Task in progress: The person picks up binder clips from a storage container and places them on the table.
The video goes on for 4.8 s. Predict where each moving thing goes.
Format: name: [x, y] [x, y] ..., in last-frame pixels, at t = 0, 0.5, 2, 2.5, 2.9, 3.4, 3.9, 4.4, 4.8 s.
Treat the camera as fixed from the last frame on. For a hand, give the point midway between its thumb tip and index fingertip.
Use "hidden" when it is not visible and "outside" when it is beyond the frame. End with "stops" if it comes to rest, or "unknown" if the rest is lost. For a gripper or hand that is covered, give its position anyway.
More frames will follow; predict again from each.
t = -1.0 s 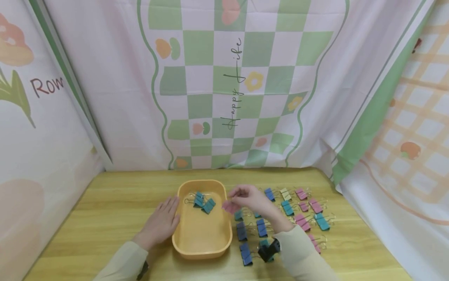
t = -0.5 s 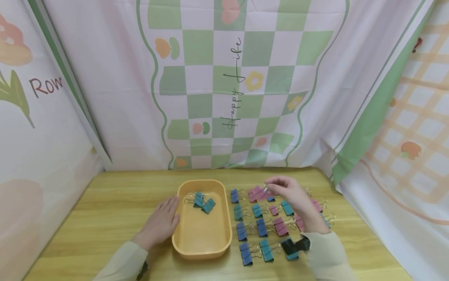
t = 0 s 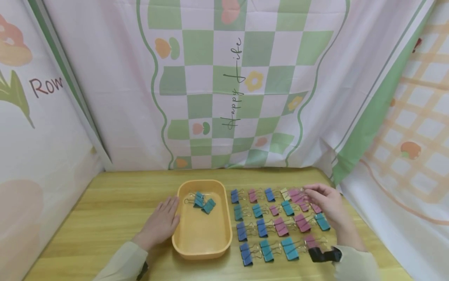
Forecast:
pink binder clip: [297, 196] [328, 221] hidden [332, 244] stops
teal binder clip: [208, 206] [208, 206] [208, 206] [208, 206] [208, 207] [207, 213] [210, 209] [241, 188] [305, 182]
right hand: [313, 190] [346, 213] [296, 169] [231, 173] [213, 192] [212, 201] [213, 197] [254, 175] [321, 171]

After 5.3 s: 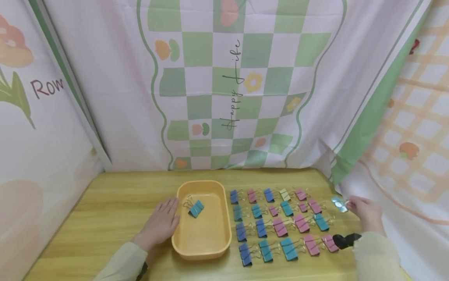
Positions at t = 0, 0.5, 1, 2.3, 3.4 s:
teal binder clip: [340, 204] [337, 217] stops
teal binder clip: [196, 208] [196, 208] [196, 208] [196, 211] [256, 186]
right hand: [356, 199] [358, 207] [325, 163] [200, 192] [267, 171]

